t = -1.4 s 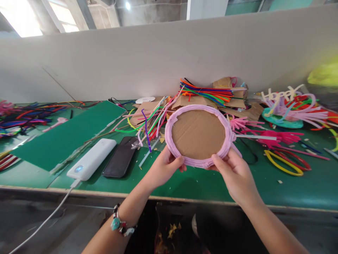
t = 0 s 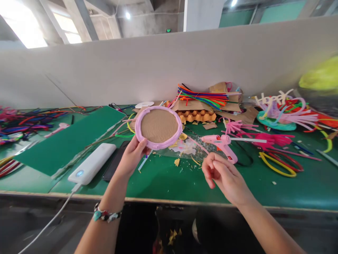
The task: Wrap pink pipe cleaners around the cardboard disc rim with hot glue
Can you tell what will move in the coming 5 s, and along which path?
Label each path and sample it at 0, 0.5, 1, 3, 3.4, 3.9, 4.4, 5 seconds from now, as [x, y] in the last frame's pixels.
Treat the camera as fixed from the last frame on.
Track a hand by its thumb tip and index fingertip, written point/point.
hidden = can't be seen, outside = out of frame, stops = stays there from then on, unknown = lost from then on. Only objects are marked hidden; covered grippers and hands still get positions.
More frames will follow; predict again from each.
cardboard disc with pink rim: [158, 127] [182, 159] stops
bunch of pink pipe cleaners: hidden hidden hidden hidden [191, 92] [232, 128] [213, 150] [213, 137]
left hand: [151, 140]/[148, 142] [168, 155]/[166, 147] [195, 164]/[195, 168] [146, 134]/[152, 134] [148, 135]/[155, 133] [154, 136]/[161, 134] [156, 131]/[157, 135] [154, 132]/[157, 133]
right hand: [208, 160]/[211, 171] [207, 159]/[208, 171] [196, 161]/[198, 170] unknown

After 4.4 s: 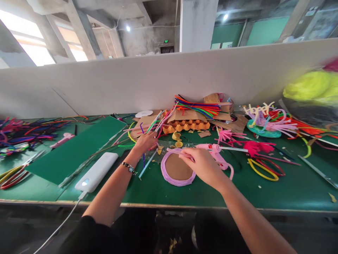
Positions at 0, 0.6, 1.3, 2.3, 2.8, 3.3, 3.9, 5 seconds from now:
bunch of pink pipe cleaners: [203, 158] [204, 147] [205, 151] [205, 151] [204, 149] [195, 142] [258, 137] [198, 157]
left hand: [155, 140]/[156, 143] [154, 141]/[156, 142] [137, 127]/[136, 127] [134, 120]/[132, 119] [137, 109]/[142, 110] [171, 149]/[176, 146] [144, 137]/[148, 139] [165, 158]/[174, 165]
right hand: [184, 155]/[186, 163] [188, 145]/[188, 152] [191, 149]/[196, 154] [192, 149]/[194, 154] [191, 147]/[191, 149] [180, 140]/[174, 143] [256, 125]/[242, 140] [201, 150]/[196, 160]

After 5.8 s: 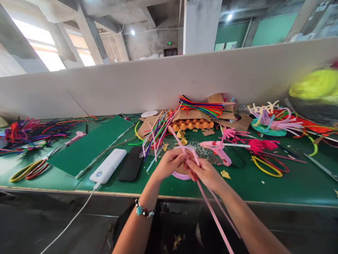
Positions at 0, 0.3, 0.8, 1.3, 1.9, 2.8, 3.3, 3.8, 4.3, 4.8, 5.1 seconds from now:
bunch of pink pipe cleaners: [191, 164] [171, 156] [176, 156] [177, 152] [179, 156] [178, 158] [179, 159] [181, 160] [185, 164] stops
left hand: [191, 153]/[193, 162] [151, 136]/[155, 138] [148, 139]/[151, 142] [185, 148]/[184, 160] [177, 148]/[177, 161] [180, 154]/[181, 160] [180, 153]/[180, 160] [185, 154]/[184, 160] [191, 157]/[189, 163] [190, 158]/[189, 163] [191, 160]/[191, 164]
right hand: [185, 160]/[188, 172] [185, 169]/[180, 171] [194, 163]/[188, 164] [197, 159]/[193, 151] [192, 163]/[184, 160] [187, 163]/[181, 164] [188, 169]/[180, 162] [188, 167]/[184, 162] [188, 166]/[187, 165] [191, 169]/[187, 166] [191, 170]/[187, 166]

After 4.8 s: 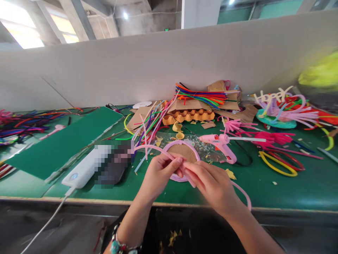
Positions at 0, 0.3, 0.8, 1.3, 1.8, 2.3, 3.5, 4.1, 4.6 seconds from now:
bunch of pink pipe cleaners: [182, 168] [182, 169] [182, 170] [188, 168] [187, 176] [188, 177] [191, 179] [186, 178] [189, 180]
left hand: [187, 159]/[185, 164] [189, 161]/[189, 166] [187, 162]/[189, 165] [194, 166]/[196, 171] [195, 171]/[186, 181] [195, 174]/[186, 184] [201, 178]/[191, 187] [189, 171]/[182, 184] [196, 175]/[188, 186]
right hand: [189, 173]/[183, 168] [189, 175]/[183, 168] [187, 176]/[182, 171] [192, 173]/[188, 176] [192, 179]/[189, 178] [193, 172]/[193, 175] [191, 162]/[193, 185] [194, 180]/[186, 176] [191, 171]/[195, 194]

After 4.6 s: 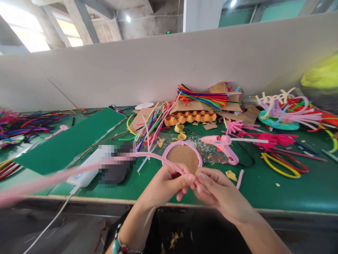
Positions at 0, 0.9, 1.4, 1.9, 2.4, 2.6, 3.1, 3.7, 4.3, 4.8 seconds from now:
left hand: [199, 175]/[191, 186] [201, 173]/[191, 184] [196, 170]/[189, 186] [195, 169]/[187, 186] [200, 181]/[187, 188] [192, 177]/[182, 188] [193, 170]/[185, 185] [200, 177]/[190, 191] [203, 183]/[191, 194] [196, 172]/[188, 185]
right hand: [194, 171]/[198, 193] [194, 168]/[197, 189] [199, 173]/[192, 168] [196, 182]/[190, 176] [194, 184]/[194, 201] [194, 177]/[192, 199] [201, 185]/[188, 178] [193, 190]/[192, 193] [205, 182]/[196, 207] [198, 172]/[199, 195]

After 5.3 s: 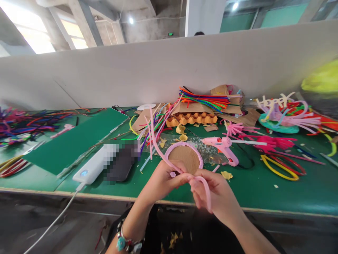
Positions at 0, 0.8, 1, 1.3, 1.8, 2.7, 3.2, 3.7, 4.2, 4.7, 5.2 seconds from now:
bunch of pink pipe cleaners: [192, 179] [205, 167] [204, 168] [201, 170] [201, 172] [204, 175] [204, 175] [204, 174] [202, 174] [225, 166] [195, 176]
left hand: [199, 174]/[186, 185] [117, 166]/[114, 150] [118, 167]/[112, 148] [118, 170]/[112, 149] [120, 171]/[111, 149] [120, 174]/[112, 149] [121, 174]/[112, 148] [122, 174]/[113, 149] [119, 172]/[113, 149] [213, 175]/[206, 179] [200, 171]/[191, 189]
right hand: [187, 184]/[195, 195] [204, 167]/[204, 182] [203, 168]/[203, 184] [198, 170]/[200, 186] [195, 173]/[198, 188] [197, 180]/[203, 193] [200, 176]/[203, 192] [201, 174]/[204, 191] [199, 174]/[201, 190] [221, 168]/[216, 176] [203, 179]/[197, 178]

